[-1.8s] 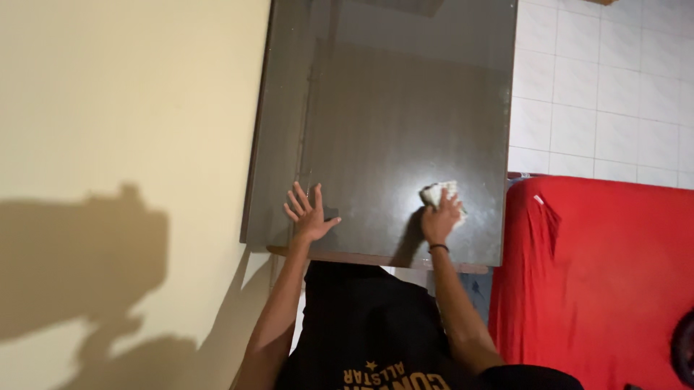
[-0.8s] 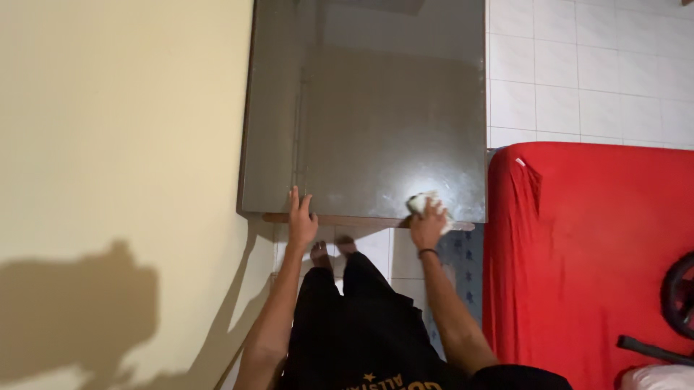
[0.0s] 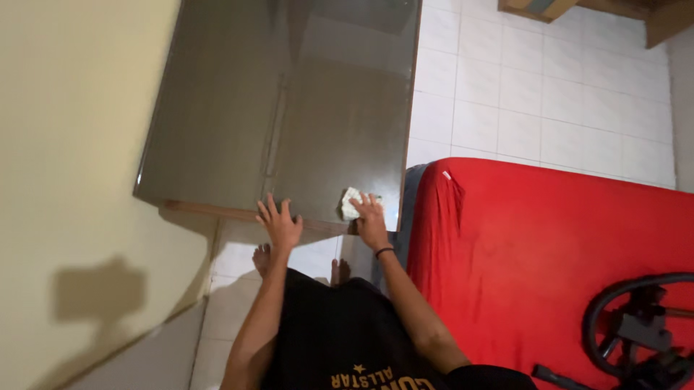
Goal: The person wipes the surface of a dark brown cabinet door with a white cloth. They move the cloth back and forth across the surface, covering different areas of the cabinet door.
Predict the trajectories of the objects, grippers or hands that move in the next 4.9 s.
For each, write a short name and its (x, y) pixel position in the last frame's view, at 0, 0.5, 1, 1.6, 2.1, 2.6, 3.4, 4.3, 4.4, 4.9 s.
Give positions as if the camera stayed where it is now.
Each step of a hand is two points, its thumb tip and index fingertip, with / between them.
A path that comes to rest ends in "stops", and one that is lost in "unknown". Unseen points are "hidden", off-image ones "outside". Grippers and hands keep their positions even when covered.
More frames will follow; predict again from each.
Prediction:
white checked cloth: (361, 205) (379, 214) (382, 198) (378, 169) (379, 162) (380, 153) (384, 109) (364, 164) (368, 161) (379, 119)
left hand: (299, 217)/(288, 201) (304, 223)/(285, 197) (308, 238)/(287, 206) (308, 253)/(282, 221) (384, 210)/(355, 173) (385, 217)/(358, 180) (378, 249)/(347, 212) (365, 220)/(340, 183) (360, 217)/(338, 184) (350, 232)/(328, 205)
right hand: (362, 220)/(352, 200) (378, 232)/(369, 210) (383, 215)/(373, 192) (378, 185)/(367, 162) (381, 180)/(369, 158) (380, 170)/(369, 148) (382, 124)/(377, 102) (369, 179)/(354, 161) (375, 176)/(360, 157) (381, 134)/(376, 109)

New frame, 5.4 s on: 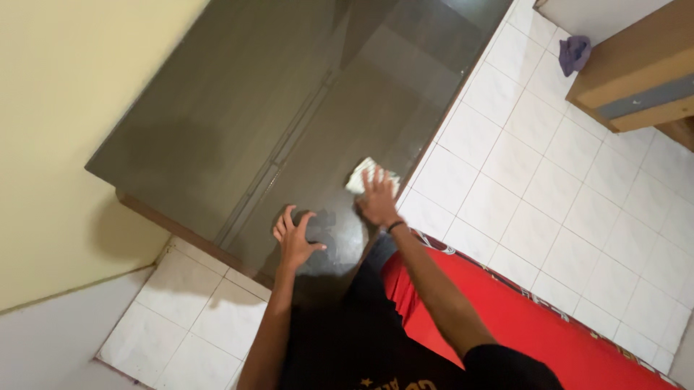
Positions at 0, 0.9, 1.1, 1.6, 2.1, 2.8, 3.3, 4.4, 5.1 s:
white checked cloth: (371, 179) (330, 238) (313, 256) (334, 219) (353, 215) (283, 258) (350, 188) (341, 191) (395, 157)
left hand: (325, 249)/(314, 217) (280, 240)/(272, 229) (275, 241)/(267, 230) (259, 259)/(251, 246) (250, 250)/(241, 240) (227, 232)/(223, 229) (227, 236)/(210, 229) (227, 237)/(210, 230) (220, 235)/(204, 228)
right hand: (356, 201)/(365, 170) (330, 255)/(314, 237) (325, 271)/(299, 258) (329, 236)/(323, 213) (353, 233)/(344, 212) (290, 274)/(270, 259) (340, 204)/(343, 181) (331, 210)/(332, 186) (391, 175)/(389, 150)

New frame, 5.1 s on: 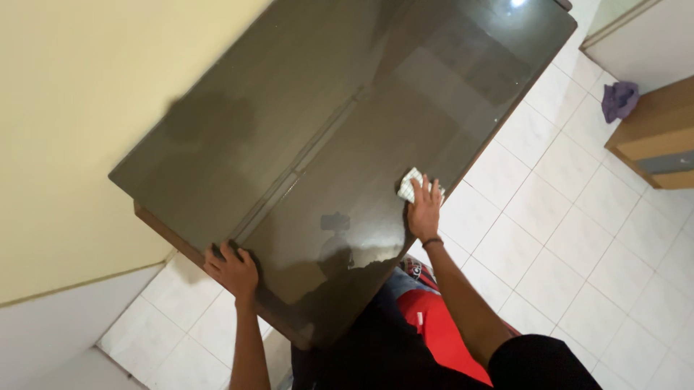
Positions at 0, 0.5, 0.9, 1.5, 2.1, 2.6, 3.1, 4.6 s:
white checked cloth: (419, 187) (438, 151) (445, 133) (451, 115) (428, 150) (442, 143) (365, 251) (392, 121)
left hand: (240, 250)/(226, 242) (308, 250)/(293, 242) (305, 252)/(287, 246) (311, 252)/(287, 250) (325, 234)/(301, 232) (324, 227)/(303, 224) (317, 234)/(306, 229) (228, 262)/(212, 265)
right hand: (412, 204)/(413, 180) (431, 167)/(432, 142) (434, 149)/(439, 124) (445, 130)/(445, 105) (424, 166)/(419, 143) (442, 161)/(437, 141) (379, 262)/(355, 257) (378, 132)/(385, 107)

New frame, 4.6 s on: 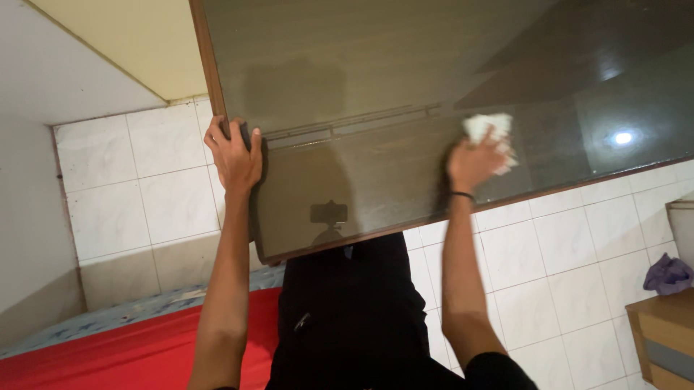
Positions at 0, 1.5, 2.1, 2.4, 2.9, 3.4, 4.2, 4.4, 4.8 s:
white checked cloth: (489, 141) (312, 225) (295, 160) (278, 111) (360, 78) (503, 126) (416, 103) (412, 68) (292, 56)
left hand: (257, 132)/(242, 123) (249, 138)/(240, 126) (250, 142)/(248, 129) (247, 153)/(241, 138) (233, 144)/(227, 133) (226, 131)/(220, 123) (247, 126)/(233, 108) (251, 126)/(236, 109) (251, 127)/(240, 107)
right hand: (468, 141)/(493, 124) (309, 251)/(295, 226) (289, 183)/(277, 153) (276, 136)/(262, 105) (357, 98)/(353, 73) (490, 134)/(505, 117) (395, 115)/(413, 89) (392, 80)/(408, 55) (279, 77)/(277, 49)

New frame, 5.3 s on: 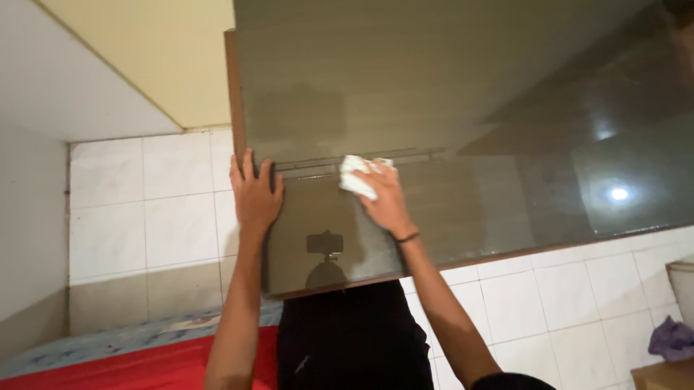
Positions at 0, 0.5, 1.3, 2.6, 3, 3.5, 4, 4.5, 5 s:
white checked cloth: (365, 175) (508, 172) (466, 105) (505, 270) (574, 275) (675, 257) (688, 252) (570, 246) (532, 261)
left hand: (279, 176)/(269, 162) (279, 169)/(269, 152) (291, 171)/(281, 152) (372, 233)/(372, 222) (467, 282)/(473, 266) (460, 287)/(459, 273) (465, 291)/(465, 276) (494, 260)/(498, 242) (499, 242)/(505, 234)
right hand: (359, 193)/(353, 171) (487, 180)/(506, 163) (445, 113)/(460, 94) (493, 280)/(501, 259) (553, 283)/(577, 267) (649, 263)/(678, 250) (664, 250)/(693, 245) (545, 244)/(574, 239) (506, 266)/(527, 250)

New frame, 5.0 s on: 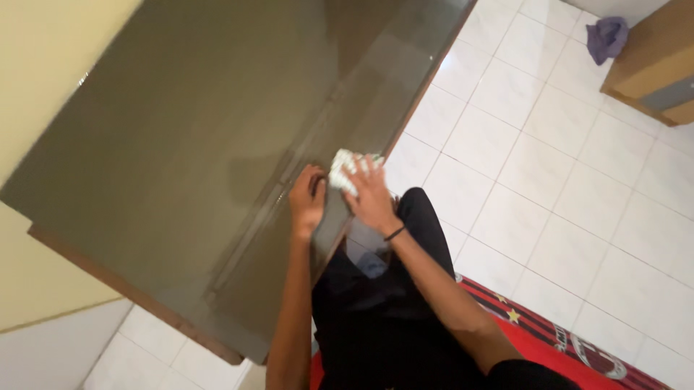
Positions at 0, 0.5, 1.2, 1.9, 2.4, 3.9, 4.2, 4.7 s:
white checked cloth: (355, 172) (356, 164) (398, 66) (267, 206) (370, 150) (259, 207) (304, 211) (383, 131)
left hand: (321, 184)/(318, 173) (277, 214)/(274, 207) (233, 257)/(219, 252) (241, 288)/(224, 280) (221, 288)/(208, 283) (233, 272)/(214, 273) (231, 270)/(217, 271) (167, 290)/(140, 293)
right hand: (344, 195)/(342, 170) (354, 184)/(351, 160) (394, 77)/(393, 56) (270, 225)/(256, 207) (383, 163)/(367, 150) (262, 230)/(247, 209) (312, 228)/(290, 216) (374, 144)/(378, 123)

